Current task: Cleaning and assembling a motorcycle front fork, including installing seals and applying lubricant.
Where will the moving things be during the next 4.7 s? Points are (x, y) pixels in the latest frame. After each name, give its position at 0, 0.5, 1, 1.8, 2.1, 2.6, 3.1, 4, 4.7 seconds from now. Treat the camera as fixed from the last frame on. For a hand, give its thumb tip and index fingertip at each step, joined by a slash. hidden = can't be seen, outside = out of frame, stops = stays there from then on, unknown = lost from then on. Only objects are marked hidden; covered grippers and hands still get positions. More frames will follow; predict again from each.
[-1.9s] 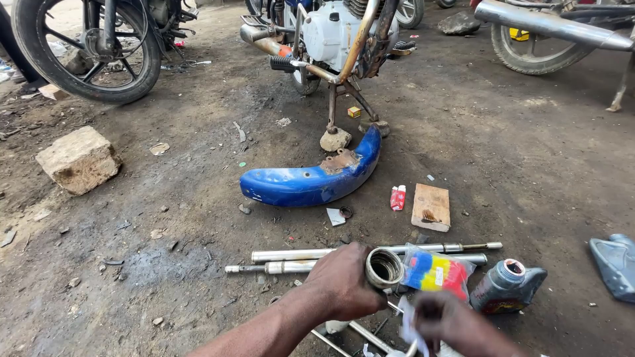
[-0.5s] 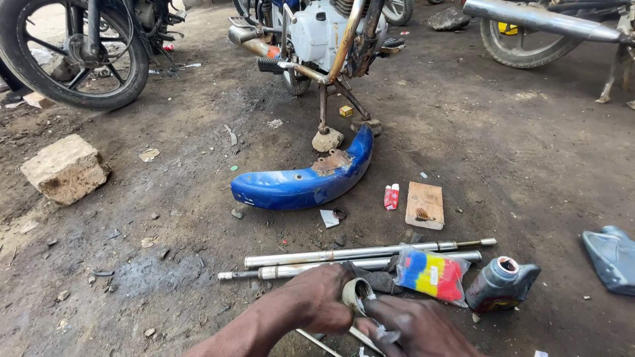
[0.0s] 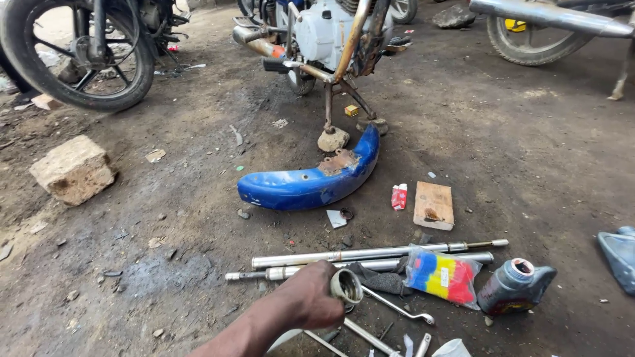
grey fork outer tube: (344, 288) (356, 289) (341, 300) (358, 311) (359, 315) (289, 305) (381, 256) (344, 300) (341, 298)
large white tissue: hidden hidden (360, 285) (381, 319) (378, 320) (374, 295) (400, 282) (414, 277) (410, 285)
left hand: (332, 307)/(338, 296) (338, 306)/(348, 302) (374, 315)/(374, 311) (359, 336)/(366, 311) (359, 337)/(371, 307) (357, 309)/(370, 269) (383, 279)/(394, 251) (370, 277)/(396, 290) (383, 283)/(399, 285)

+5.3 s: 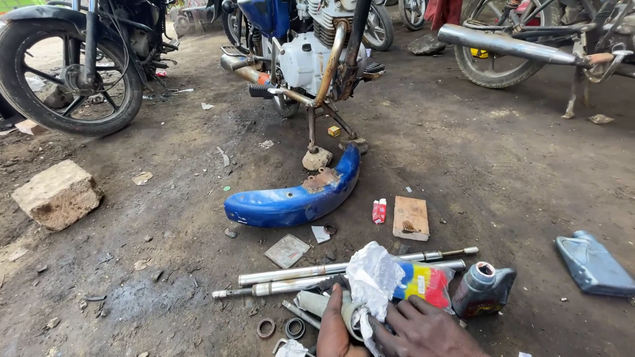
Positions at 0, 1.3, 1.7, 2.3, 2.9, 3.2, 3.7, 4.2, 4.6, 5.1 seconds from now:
grey fork outer tube: (332, 309) (345, 321) (344, 315) (340, 296) (348, 292) (346, 292) (336, 279) (325, 263) (315, 265) (337, 286)
black oil seal: hidden hidden (419, 348) (350, 293) (351, 275) (349, 284) (338, 271) (324, 262) (314, 256) hidden
left hand: (339, 281)/(370, 280) (336, 282)/(349, 301) (325, 278)/(352, 290) (315, 267)/(355, 266) (316, 263)/(343, 265) (317, 263)/(346, 265) (315, 250)/(340, 253) (318, 261)/(342, 253) (322, 265)/(319, 260) (350, 288)/(333, 257)

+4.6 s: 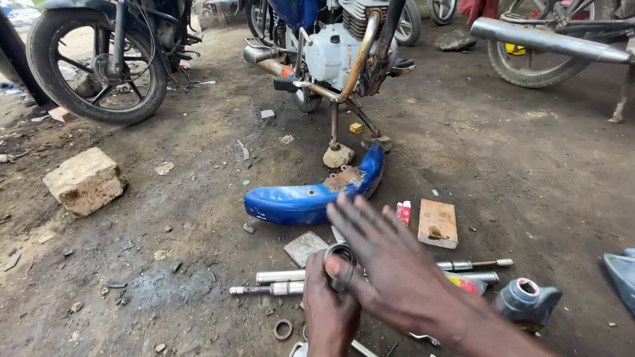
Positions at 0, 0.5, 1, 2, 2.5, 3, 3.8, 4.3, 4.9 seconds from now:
grey fork outer tube: (339, 268) (361, 291) (355, 285) (337, 280) (317, 244) (326, 238) (325, 251) stops
black oil seal: (339, 258) hidden hidden (337, 274) (316, 231) (326, 225) hidden hidden hidden
worn brown seal ring: (283, 329) (283, 329) (283, 329) (283, 329) hidden hidden (332, 239) (338, 238) (332, 238)
left hand: (348, 269)/(344, 263) (375, 294)/(357, 260) (366, 292)/(357, 257) (360, 285)/(349, 269) (345, 254)/(334, 248) (351, 250)/(341, 243) (342, 263)/(346, 234) (346, 262)/(332, 222) (346, 242)/(333, 223)
right hand: (327, 263)/(327, 205) (330, 216)/(306, 202) (331, 210)/(313, 201) (356, 240)/(343, 235) (317, 342)/(296, 337) unknown

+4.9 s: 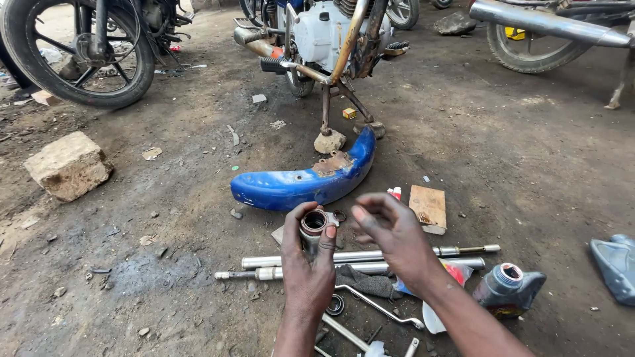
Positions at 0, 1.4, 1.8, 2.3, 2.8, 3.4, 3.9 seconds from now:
grey fork outer tube: (314, 233) (324, 235) (324, 227) (333, 227) (332, 231) (338, 229) (327, 226)
worn brown seal ring: (315, 220) (327, 222) (328, 217) (336, 216) (335, 222) (342, 218) (328, 217)
L-shaped socket wrench: (412, 347) (363, 269) (396, 144) (354, 165) (339, 209) (352, 174) (334, 151)
left hand: (330, 225)/(318, 205) (344, 229)/(333, 208) (345, 224)/(332, 202) (358, 230)/(341, 204) (357, 230)/(347, 200) (357, 238)/(346, 208) (347, 237)/(335, 205)
right hand: (350, 223)/(351, 213) (353, 260)/(341, 269) (388, 171)/(383, 125) (368, 205)/(349, 157) (359, 236)/(331, 197) (369, 208)/(347, 164) (362, 198)/(337, 150)

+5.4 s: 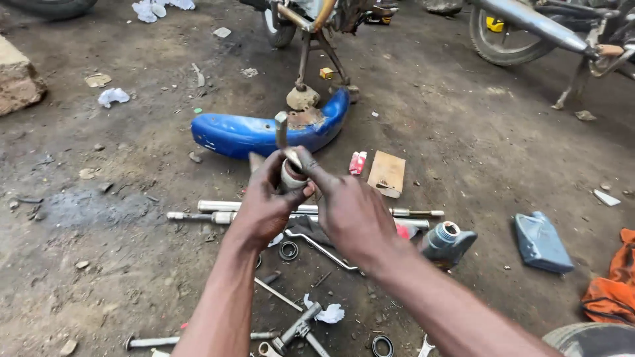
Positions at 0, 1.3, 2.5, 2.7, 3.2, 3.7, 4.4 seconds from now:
L-shaped socket wrench: (292, 157) (300, 118) (288, 169) (315, 83) (353, 101) (298, 163) (317, 129)
left hand: (314, 191)/(303, 153) (315, 195)/(302, 154) (320, 197)/(309, 166) stops
right hand: (330, 189)/(310, 174) (331, 157)/(312, 119) (326, 202)/(302, 163) (349, 131)/(338, 75) (353, 157)/(344, 105) (333, 190)/(317, 172) (330, 176)/(317, 129)

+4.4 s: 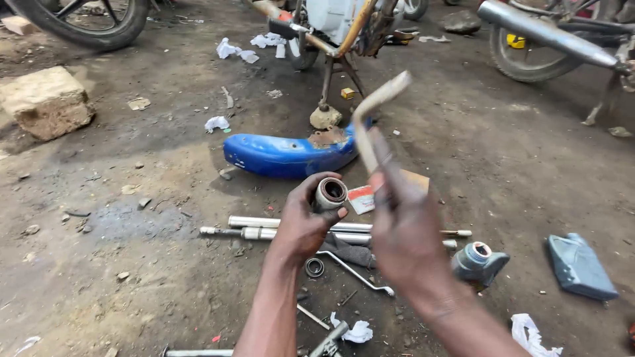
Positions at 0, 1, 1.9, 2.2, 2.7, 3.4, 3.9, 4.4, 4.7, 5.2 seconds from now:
grey fork outer tube: (329, 196) (332, 197) (319, 197) (324, 199) (332, 199) (339, 204) (328, 198) (326, 195) (323, 194) (316, 191)
worn brown seal ring: (333, 189) (336, 190) (323, 190) (328, 193) (336, 193) (341, 200) (330, 195) (327, 191) (325, 190) (318, 186)
L-shaped socket wrench: (367, 154) (378, 148) (370, 160) (370, 170) (388, 321) (388, 321) (388, 321) (388, 321) (388, 321) hidden
open-end spanner: hidden hidden hidden hidden hidden (481, 319) (379, 205) (363, 221) (355, 219) (337, 205)
left hand: (342, 214)/(344, 179) (347, 215)/(339, 180) (344, 220)/(340, 180) (341, 220)/(337, 179) (348, 219)/(345, 185) (356, 219)/(349, 196) (351, 210)/(345, 190) (356, 205)/(344, 187) (354, 203)/(340, 185) (332, 208)/(336, 181)
right hand: (371, 194)/(358, 150) (369, 191)/(359, 164) (381, 195)/(361, 160) (379, 203)/(364, 163) (422, 339)/(429, 341) (536, 298)/(514, 312) (424, 225)/(421, 247) (390, 264)/(386, 264) (379, 267)/(382, 257) (352, 241)/(358, 246)

